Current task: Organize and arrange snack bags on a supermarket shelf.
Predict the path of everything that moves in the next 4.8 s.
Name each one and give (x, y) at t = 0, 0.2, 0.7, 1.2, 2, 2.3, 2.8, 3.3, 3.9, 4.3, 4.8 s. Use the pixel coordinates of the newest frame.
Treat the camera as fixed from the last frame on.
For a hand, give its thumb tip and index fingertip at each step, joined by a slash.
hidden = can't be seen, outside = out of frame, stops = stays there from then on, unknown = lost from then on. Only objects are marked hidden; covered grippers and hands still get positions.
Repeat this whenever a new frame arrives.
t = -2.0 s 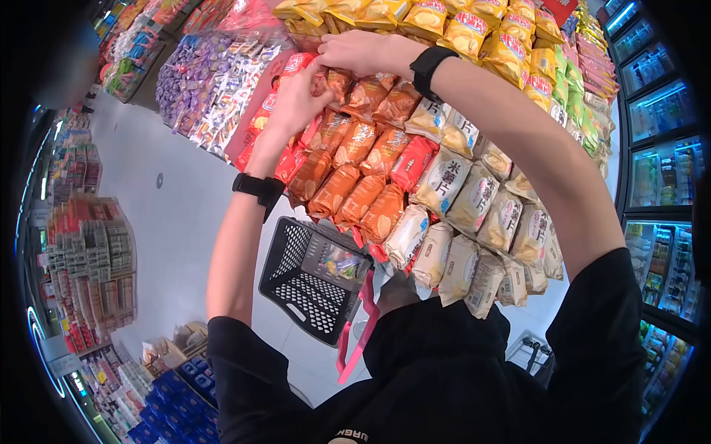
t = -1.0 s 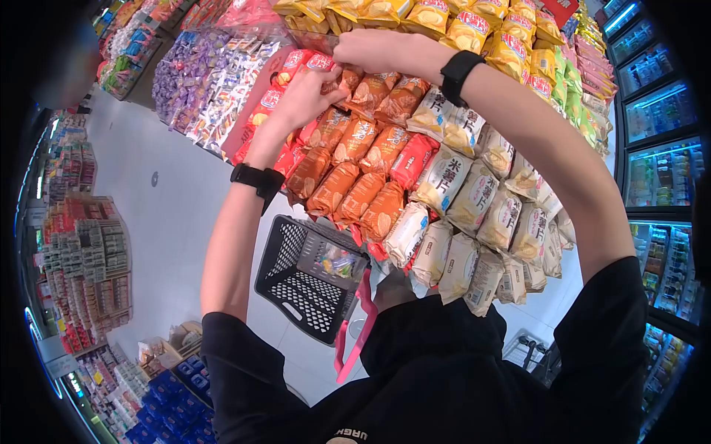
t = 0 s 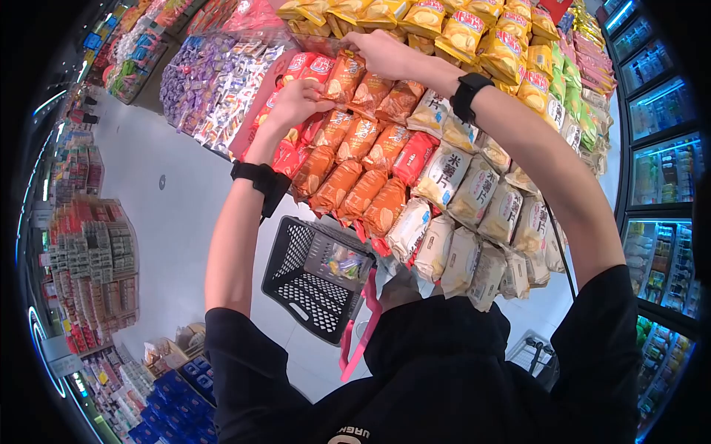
orange snack bag: (344, 77) (341, 81) (342, 82) (342, 83) (345, 76) (346, 76) (343, 78) (335, 89) (343, 77) stops
left hand: (333, 109)/(321, 93) (326, 112)/(319, 96) (324, 112)/(315, 95) (328, 104)/(322, 84) (348, 105)/(348, 89) (352, 104)/(351, 83) (344, 106)/(344, 82) (343, 111)/(323, 88) (365, 108)/(356, 84) (397, 131)/(402, 116) (368, 196)/(363, 175)
right hand: (363, 56)/(342, 41) (354, 64)/(335, 48) (359, 54)/(358, 47) (362, 60)/(348, 58) (377, 64)/(375, 60) (366, 59)/(366, 56) (365, 62)/(365, 60) (352, 78)/(325, 76) (379, 74)/(363, 71) (419, 101)/(401, 96) (405, 116)/(398, 106)

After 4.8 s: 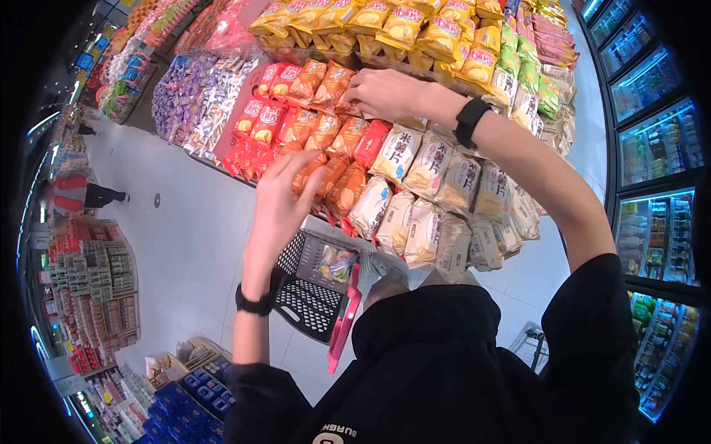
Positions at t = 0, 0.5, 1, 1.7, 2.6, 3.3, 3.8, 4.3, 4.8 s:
black shopping basket with pink handle: (314, 282) (315, 275) (328, 278) (372, 300) (415, 311) stops
white rice chip bag with pink mark: (482, 132) (482, 132) (482, 132) (482, 132) (482, 132) (465, 121) (484, 85) (509, 72) (493, 75)
left hand: (319, 170)/(315, 153) (365, 327)/(340, 320) (355, 307)/(347, 306) (403, 319)/(395, 320) (447, 318)/(433, 323) (445, 262)/(417, 252) (432, 255)/(422, 243) (426, 256)/(421, 245) (426, 258)/(422, 246)
right hand: (359, 106)/(353, 99) (453, 140)/(439, 124) (557, 239)/(545, 229) (465, 355)/(447, 354) (558, 250)/(549, 244) (491, 133)/(471, 131) (506, 101)/(473, 70) (533, 80)/(496, 52) (519, 85)/(485, 48)

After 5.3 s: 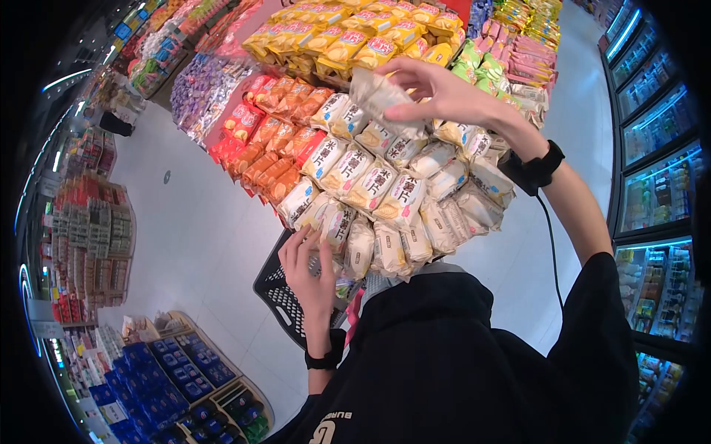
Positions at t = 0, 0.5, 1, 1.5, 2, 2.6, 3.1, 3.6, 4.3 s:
white rice chip bag with pink mark: (386, 102) (344, 221) (346, 224) (346, 220) (344, 221) (350, 201) (392, 133) (398, 144) (410, 140)
left hand: (322, 245)/(316, 233) (344, 222)/(339, 210) (348, 229)/(334, 215) (348, 225)/(336, 212) (348, 226)/(337, 213) (368, 199)/(352, 184) (374, 144)/(369, 129) (378, 146)/(372, 126) (406, 149)/(390, 130)
right hand: (390, 116)/(378, 79) (358, 194)/(357, 170) (389, 160)/(407, 150) (389, 166)/(406, 149) (382, 142)/(386, 127) (377, 208)/(348, 184) (408, 146)/(392, 123) (416, 151)/(387, 141) (431, 137)/(423, 127)

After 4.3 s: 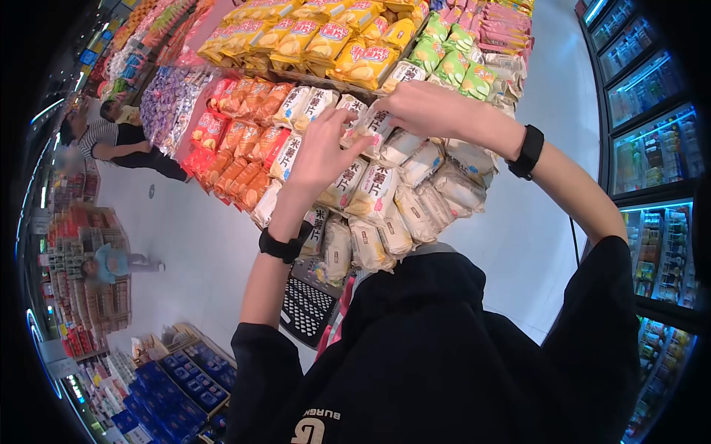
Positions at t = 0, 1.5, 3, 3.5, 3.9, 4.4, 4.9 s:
black shopping basket with pink handle: (308, 300) (308, 300) (342, 298) (366, 306) (391, 299) (426, 282) (441, 278)
left hand: (370, 139)/(352, 120) (342, 128)/(324, 124) (399, 326)/(396, 335) (437, 326)/(435, 335) (473, 301)/(466, 309) (509, 253)/(501, 258) (529, 242)/(522, 242)
right hand: (397, 122)/(387, 113) (460, 238)/(438, 225) (498, 347)/(491, 353) (516, 343)/(509, 348) (547, 279)/(541, 282) (557, 232)/(552, 235) (557, 227)/(549, 227)

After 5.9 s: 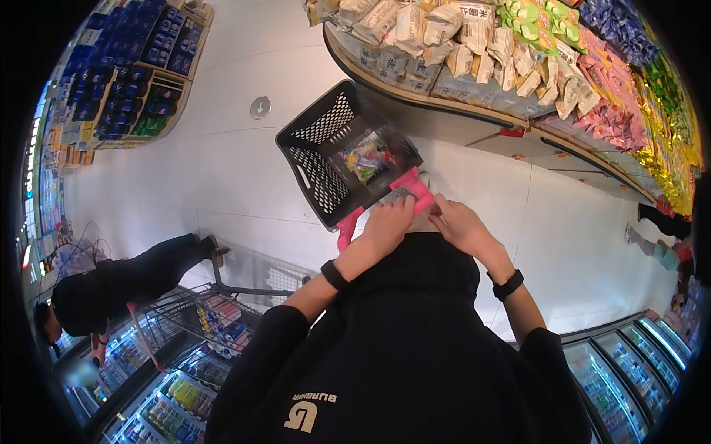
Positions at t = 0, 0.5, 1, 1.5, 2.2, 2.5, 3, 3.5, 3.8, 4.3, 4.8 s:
clear plastic bag of colorful snacks: (368, 157) (368, 157) (368, 157) (357, 151) (367, 159) (366, 156) (364, 157) (353, 147) (349, 142) (363, 146) (363, 146)
white rice chip bag with blue mark: hidden hidden hidden (362, 144) (362, 144) (362, 144) (360, 146) (358, 149) (350, 155) (330, 167) (374, 159)
left hand: (405, 220)/(406, 207) (393, 209)/(401, 193) (360, 154)/(355, 153) (362, 162)/(360, 165) (368, 162)/(369, 156) (371, 169)/(371, 161) (371, 164)/(369, 164) (353, 142)/(362, 152) (349, 142)/(352, 149) (336, 161)/(336, 163) (366, 118)/(394, 140)
right hand: (434, 219)/(439, 210) (430, 192)/(432, 189) (357, 133)/(362, 141) (371, 144)/(370, 147) (370, 145)/(369, 146) (364, 139)/(366, 145) (373, 142)/(376, 143) (356, 144)/(365, 147) (348, 151)/(354, 156) (379, 155)/(384, 154) (391, 159)/(398, 154)

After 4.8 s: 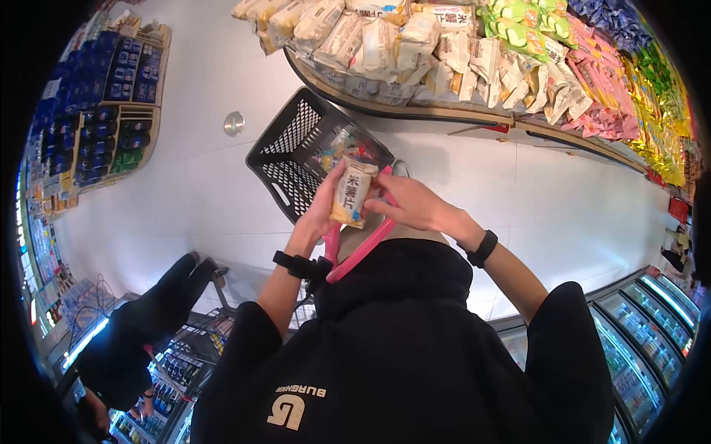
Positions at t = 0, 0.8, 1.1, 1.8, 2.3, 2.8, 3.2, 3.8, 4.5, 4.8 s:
black shopping basket with pink handle: (313, 155) (313, 155) (313, 155) (313, 155) (270, 131) (246, 104) (240, 91) outside stops
white rice chip bag with blue mark: (353, 192) (440, 182) (471, 164) (435, 130) (386, 68) (365, 47) (388, 7) (382, 8) (387, 4) (411, 7)
left hand: (338, 159)/(370, 174) (458, 156)/(449, 171) (504, 171)/(490, 159) (415, 107)/(407, 109) (322, 154)/(324, 135) (286, 110)/(290, 99) (283, 102)/(285, 85) (361, 5)/outside outside (406, 3)/outside
right hand: (369, 206)/(376, 191) (462, 205)/(462, 157) (497, 187)/(501, 145) (459, 142)/(460, 104) (393, 60)/(402, 27) (360, 32)/(381, 5) outside outside outside outside

